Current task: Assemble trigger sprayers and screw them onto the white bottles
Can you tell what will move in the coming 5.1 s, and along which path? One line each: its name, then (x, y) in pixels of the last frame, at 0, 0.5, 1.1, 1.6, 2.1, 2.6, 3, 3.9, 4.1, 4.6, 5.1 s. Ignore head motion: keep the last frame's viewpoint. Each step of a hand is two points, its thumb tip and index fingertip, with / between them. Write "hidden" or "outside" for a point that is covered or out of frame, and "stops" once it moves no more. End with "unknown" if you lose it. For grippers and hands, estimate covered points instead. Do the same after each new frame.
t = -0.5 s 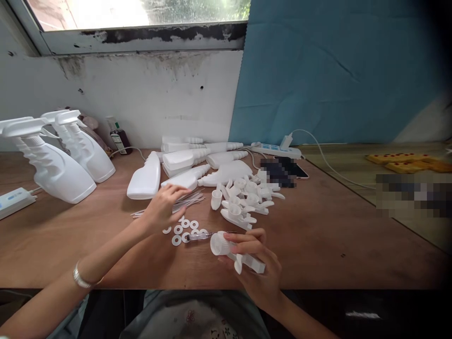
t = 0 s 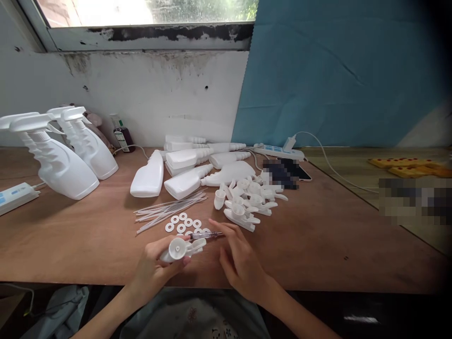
clear-handled screwdriver: (208, 235) (208, 240) (258, 259) (225, 284) (235, 317) (235, 264) (231, 261) (232, 237) (228, 240) (218, 250) (229, 247)
white trigger sprayer head: (182, 249) (190, 264) (194, 264) (197, 269) (202, 278) (195, 268) (186, 261) (192, 226) (190, 219) (187, 215) (186, 214)
white ring gasket: hidden hidden hidden (197, 268) (203, 283) (196, 270) (199, 259) (206, 234) stops
left hand: (190, 257)/(190, 246) (194, 269)/(199, 250) (201, 270)/(201, 260) (204, 276)/(205, 262) (205, 288)/(210, 260) (197, 275)/(200, 254) (187, 264)/(193, 250) (187, 228)/(199, 223) (185, 220)/(199, 219) (183, 218)/(196, 219) (186, 217)/(186, 209)
right hand: (223, 250)/(211, 224) (219, 242)/(210, 237) (247, 264)/(252, 246) (242, 301)/(238, 312) (239, 319)/(231, 333) (244, 272)/(255, 276) (241, 268)/(251, 278) (236, 240)/(245, 245) (238, 250)/(241, 257) (230, 260)/(224, 274) (236, 260)/(235, 261)

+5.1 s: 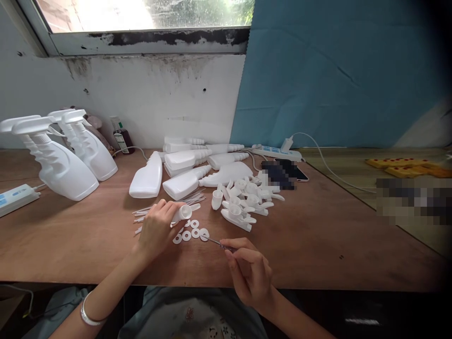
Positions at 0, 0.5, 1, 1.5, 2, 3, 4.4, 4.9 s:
clear-handled screwdriver: (223, 245) (217, 254) (216, 259) (217, 247) (217, 243) (209, 233) (217, 241) (217, 241)
white trigger sprayer head: (183, 214) (202, 211) (225, 219) (221, 219) stops
white plastic bottle: (68, 173) (68, 173) (68, 173) (68, 173) (68, 173) (72, 176) hidden (178, 126)
white trigger sprayer head: (34, 126) (34, 126) (34, 126) (34, 126) (34, 126) (61, 126) (238, 280) (332, 226)
left hand: (184, 217)/(184, 209) (205, 217)/(207, 209) (225, 228)/(223, 207) (221, 225)/(220, 211) (210, 221)/(209, 197) (86, 178)/(66, 184) unknown
right hand: (231, 258)/(230, 259) (227, 267)/(221, 269) (226, 271)/(221, 276) (227, 258)/(221, 262) (226, 255)/(220, 259) (216, 249)/(210, 244) (234, 283)/(231, 294) (304, 210)/(330, 214)

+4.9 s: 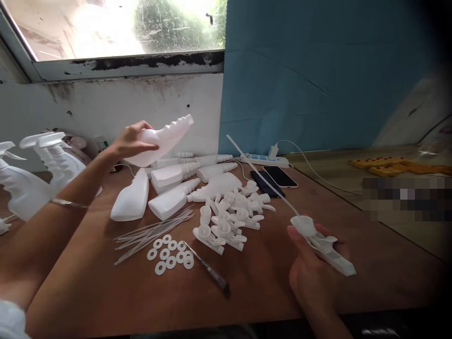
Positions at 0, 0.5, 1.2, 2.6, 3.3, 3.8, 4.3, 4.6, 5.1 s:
white plastic bottle: (157, 143) (213, 149) (207, 153) stops
white trigger sprayer head: (319, 243) (294, 246) (250, 250) outside outside (197, 330) (187, 324) (179, 324) (176, 329)
translucent dip tube: (262, 176) (228, 196) (174, 228) (106, 258) hidden hidden hidden hidden hidden
left hand: (160, 141)/(153, 133) (217, 152)/(215, 146) (236, 197)/(237, 200) (162, 228)/(161, 233) unknown

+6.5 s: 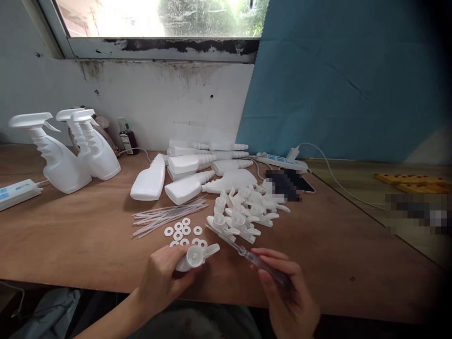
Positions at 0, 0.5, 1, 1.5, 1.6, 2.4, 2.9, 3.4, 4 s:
clear-handled screwdriver: (251, 257) (240, 297) (248, 278) (253, 263) (252, 264) (241, 252) (232, 250) (225, 257) (225, 275)
white trigger sprayer head: (196, 256) (198, 262) (204, 265) (203, 262) (202, 262) (196, 251) (191, 242) (184, 228) (189, 197)
white ring gasket: (194, 256) (200, 261) (204, 267) (203, 265) (201, 264) (200, 259) stops
left hand: (196, 265)/(197, 254) (198, 267)/(200, 252) (197, 270)/(207, 253) (195, 267)/(205, 252) (191, 264)/(204, 249) (186, 251)/(199, 240) (181, 243)/(194, 233) (176, 229)/(192, 222) (193, 204)/(190, 193)
right hand: (261, 269)/(260, 263) (249, 309)/(249, 303) unknown

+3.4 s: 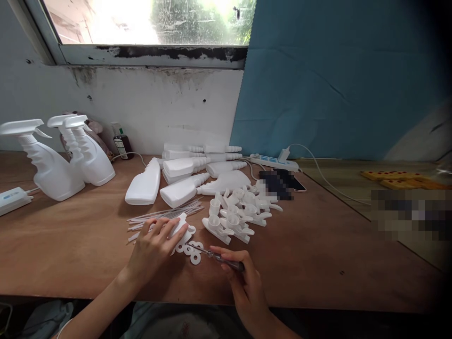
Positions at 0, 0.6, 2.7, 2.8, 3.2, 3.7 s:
clear-handled screwdriver: (219, 258) (224, 280) (188, 283) (189, 283) (195, 283) (195, 283)
white trigger sprayer head: (179, 231) (184, 200) hidden hidden hidden hidden
white plastic bottle: (56, 176) (56, 176) hidden (16, 191) (52, 211) (143, 259)
white trigger sprayer head: (23, 128) (23, 128) hidden hidden hidden (237, 270)
left hand: (172, 232)/(187, 225) (188, 206)/(185, 195) unknown
right hand: (225, 263)/(223, 260) (231, 281)/(228, 275) (210, 283)/(205, 289) (210, 283)/(205, 290) (210, 286)/(204, 276) (234, 288)/(223, 247)

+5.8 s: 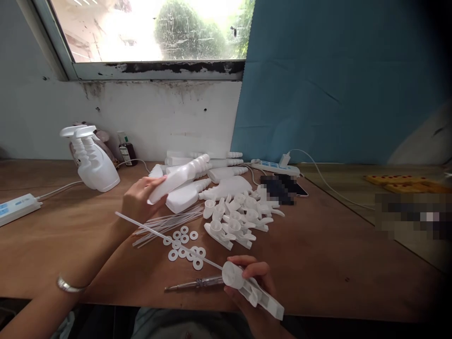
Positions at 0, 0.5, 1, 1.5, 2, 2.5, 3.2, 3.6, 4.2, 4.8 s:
white plastic bottle: (175, 179) (188, 186) stops
white trigger sprayer head: (251, 290) (250, 290) (240, 290) (231, 309) (229, 312) (227, 313) (238, 292) (236, 291) (239, 286) (193, 270)
translucent dip tube: (169, 239) (168, 243) (155, 256) (139, 293) (117, 296) (124, 273) (161, 211) (179, 220) hidden hidden
left hand: (165, 194)/(165, 178) (184, 198)/(190, 187) (204, 272)/(204, 260) (210, 297)/(204, 310) (208, 299)/(190, 312) (208, 309)/(197, 327) (152, 230)/(148, 234) (165, 223)/(164, 231) (174, 227)/(175, 229) (192, 280)/(197, 257)
right hand: (231, 283)/(244, 279) (230, 283)/(243, 279) (221, 296)/(229, 280) (211, 326)/(212, 294) (212, 330)/(208, 298) outside/(207, 305) (226, 314)/(221, 286) (222, 310)/(219, 282) (232, 304)/(223, 271) (213, 292)/(211, 265)

